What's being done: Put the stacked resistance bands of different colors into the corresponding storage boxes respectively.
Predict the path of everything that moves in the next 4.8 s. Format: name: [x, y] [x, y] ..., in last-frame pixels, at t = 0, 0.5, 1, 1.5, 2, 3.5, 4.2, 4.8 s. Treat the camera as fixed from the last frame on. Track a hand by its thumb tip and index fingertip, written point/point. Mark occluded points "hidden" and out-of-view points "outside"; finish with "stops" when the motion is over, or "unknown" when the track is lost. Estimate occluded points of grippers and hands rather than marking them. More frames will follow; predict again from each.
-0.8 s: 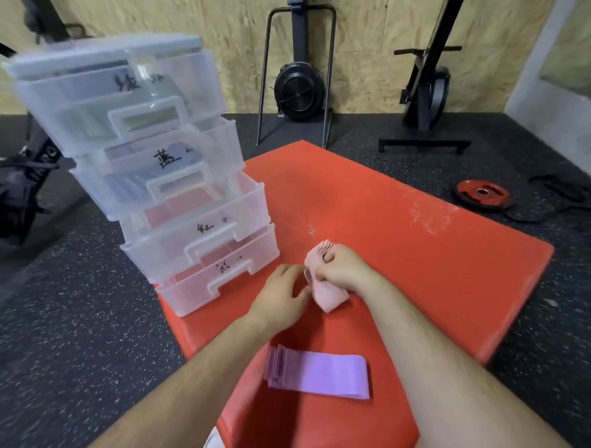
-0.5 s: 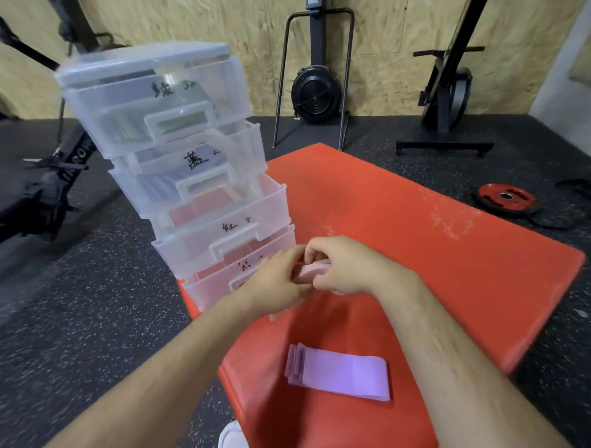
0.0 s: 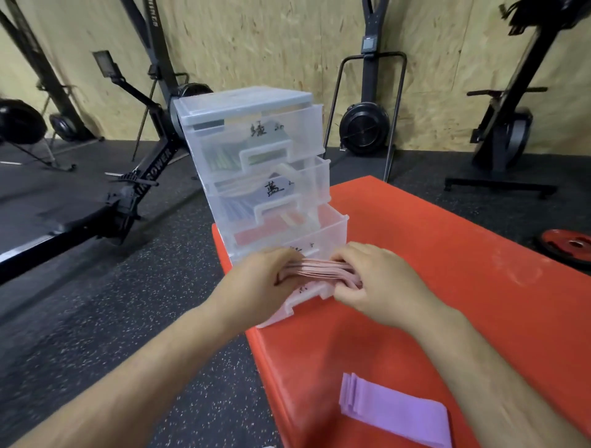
stack of pink resistance bands: [318, 270] [283, 223] [284, 239] [270, 233] stops
stack of purple resistance bands: [395, 411] [395, 411] [395, 411] [395, 411] [395, 411] [270, 272] [192, 257] [192, 257]
clear plastic drawer labeled 红 (red): [291, 240] [291, 240] [291, 240] [283, 238] [279, 232] stops
clear plastic drawer labeled 紫 (purple): [294, 297] [294, 297] [294, 297] [294, 297] [294, 297] [294, 297] [283, 280] [273, 263]
left hand: [306, 278]/[306, 264] [261, 232]/[283, 205] [274, 242]/[281, 230] [270, 285]/[274, 257] [328, 337]/[328, 299] [254, 277]/[261, 270] [229, 279]/[225, 259] [233, 279]/[226, 247]
right hand: [339, 286]/[332, 271] [298, 211]/[294, 211] [291, 231]/[286, 225] [312, 268]/[304, 244] [342, 325]/[333, 300] [313, 271]/[299, 261] [273, 310]/[269, 296] [253, 303]/[255, 276]

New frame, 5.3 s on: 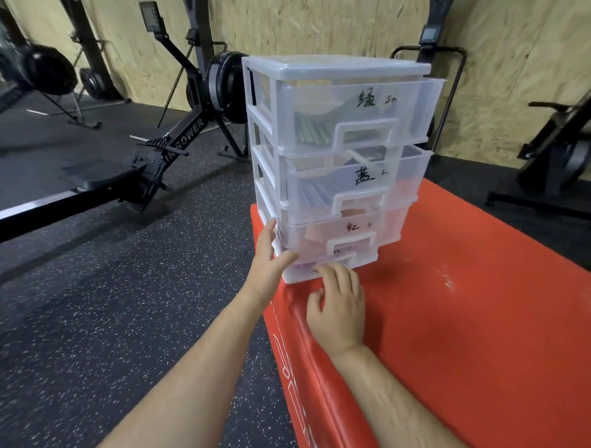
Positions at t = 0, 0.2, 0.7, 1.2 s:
clear plastic drawer labeled 红 (red): [347, 230] [345, 227] [335, 218] [335, 218]
clear plastic drawer labeled 蓝 (blue): [358, 182] [358, 182] [360, 184] [343, 170]
left hand: [299, 254]/[280, 220] [306, 239]/[294, 212] [286, 205]/[276, 189] [296, 170]/[280, 156]
right hand: [321, 297]/[317, 269] [316, 281]/[312, 243] [325, 252]/[317, 209] [324, 213]/[314, 174]

